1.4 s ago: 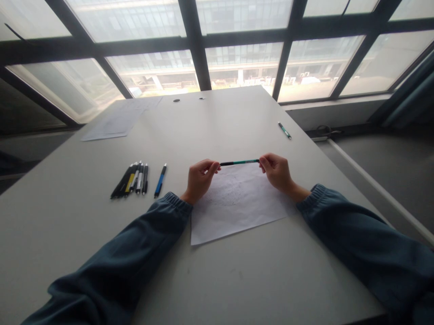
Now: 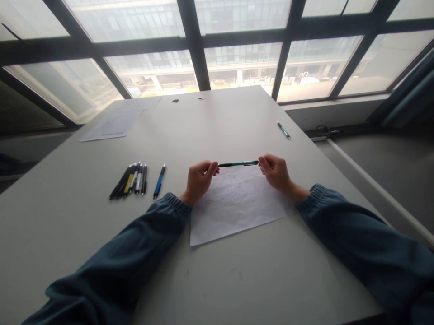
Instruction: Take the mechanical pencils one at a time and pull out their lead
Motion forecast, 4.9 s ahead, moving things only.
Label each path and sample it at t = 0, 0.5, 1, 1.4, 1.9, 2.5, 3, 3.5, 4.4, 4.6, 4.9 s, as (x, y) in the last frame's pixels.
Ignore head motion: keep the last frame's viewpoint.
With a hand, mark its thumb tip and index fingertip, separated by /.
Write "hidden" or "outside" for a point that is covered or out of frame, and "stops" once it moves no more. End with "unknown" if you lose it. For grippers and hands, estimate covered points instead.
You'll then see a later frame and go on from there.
left hand: (218, 163)/(218, 172) (218, 163)/(218, 173) (217, 163)/(218, 174) (217, 163)/(218, 175) (217, 163)/(218, 173) (220, 164)/(218, 155) (221, 165)/(221, 164) (222, 166)/(221, 166) (221, 166)/(224, 169) (226, 169)/(222, 160) (223, 167)/(221, 167)
right hand: (259, 158)/(260, 168) (259, 158)/(261, 169) (260, 157)/(262, 169) (260, 158)/(261, 169) (255, 161)/(259, 159) stops

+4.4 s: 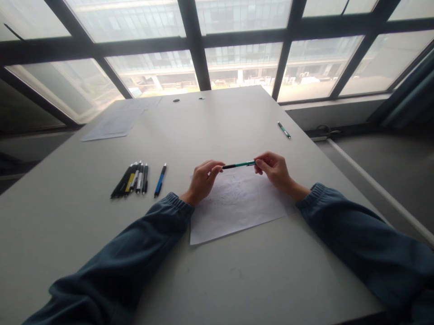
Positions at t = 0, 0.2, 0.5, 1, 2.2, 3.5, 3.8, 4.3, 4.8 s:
left hand: (221, 166)/(224, 169) (226, 169)/(222, 160) (224, 167)/(222, 166) (224, 168)/(223, 166) (226, 169)/(222, 160) (222, 166)/(217, 179) (221, 165)/(217, 180) (222, 166)/(224, 162) (226, 168)/(224, 167)
right hand: (255, 161)/(257, 162) (256, 160)/(257, 161) (257, 160)/(257, 160) (250, 168)/(250, 165) stops

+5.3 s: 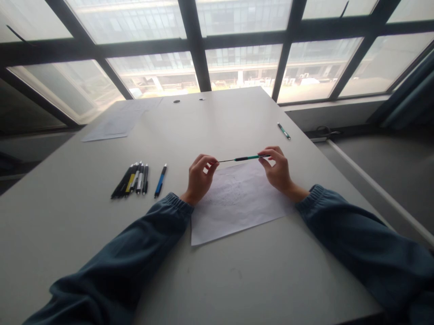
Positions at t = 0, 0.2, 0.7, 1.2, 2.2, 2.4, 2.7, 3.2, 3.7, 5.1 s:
green and black mechanical pencil: (252, 157) (256, 153) (251, 156) (246, 165) stops
thin pencil lead refill: (227, 161) (225, 157) (235, 165) (239, 179) (239, 176) (240, 176) (243, 178) stops
small silver pencil tip cone: (218, 162) (214, 159) (223, 166) (229, 176) hidden hidden hidden (224, 176) (224, 176) hidden
left hand: (218, 162)/(218, 165) (214, 160)/(213, 162) (223, 167)/(224, 169) (231, 178)/(232, 178) (229, 177)/(230, 178) (226, 178)/(227, 179) (226, 180)/(227, 181) (218, 163)/(223, 169) (217, 163)/(221, 170) (229, 180)/(229, 181)
right hand: (260, 158)/(258, 155) (263, 155)/(262, 152) (257, 158)/(255, 156) (251, 166)/(250, 165) (244, 176)/(246, 180) (248, 176)/(250, 179) (250, 177)/(251, 180) (269, 149)/(263, 155) (269, 150)/(263, 157) (251, 175)/(254, 179)

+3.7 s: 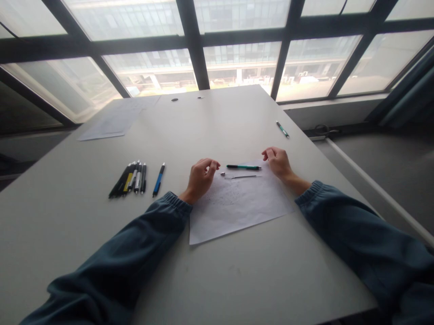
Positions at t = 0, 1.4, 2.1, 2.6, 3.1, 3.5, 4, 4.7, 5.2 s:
thin pencil lead refill: (243, 177) (242, 176) (240, 171) (237, 173) (237, 175) (237, 174) (244, 162) (240, 167) (237, 171)
left hand: (215, 161)/(220, 168) (227, 178)/(228, 179) (226, 172)/(226, 173) (228, 173)/(228, 175) (230, 175)/(229, 177) (232, 178)/(232, 170) (223, 174)/(223, 171) (224, 171)/(224, 169) (228, 173)/(227, 172)
right hand: (268, 149)/(262, 156) (249, 174)/(252, 177) (250, 168)/(251, 173) (245, 174)/(246, 176) (244, 175)/(245, 179) (244, 175)/(246, 179) (250, 164)/(251, 169) (247, 168)/(248, 173) (245, 172)/(247, 176)

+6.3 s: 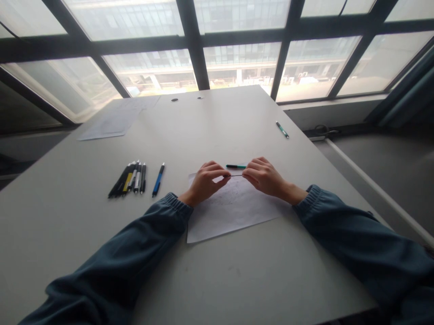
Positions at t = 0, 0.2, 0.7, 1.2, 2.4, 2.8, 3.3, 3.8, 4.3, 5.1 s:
green and black mechanical pencil: (243, 167) (243, 167) (243, 167) (244, 166) (262, 160) (254, 164) (247, 167) (244, 167) stops
thin pencil lead refill: (237, 175) (237, 175) (239, 171) (239, 171) (232, 164) (234, 168) hidden hidden hidden hidden
small silver pencil tip cone: (229, 175) (228, 174) (226, 172) (226, 172) (222, 167) (225, 170) (227, 170) (226, 169) hidden hidden
left hand: (230, 177)/(231, 177) (229, 176)/(230, 177) (227, 173)/(228, 174) (227, 173)/(228, 173) (223, 167)/(224, 168) (225, 170)/(227, 171) (227, 171)/(229, 171) (229, 172)/(227, 168) (229, 172)/(226, 169) (228, 172)/(226, 173)
right hand: (244, 176)/(245, 180) (245, 173)/(241, 173) (253, 162)/(249, 161) (250, 168)/(249, 167) (267, 160)/(266, 159) (260, 163)/(259, 163) (254, 167)/(253, 167) (253, 168)/(252, 168) (253, 169)/(252, 170) (253, 171)/(252, 171)

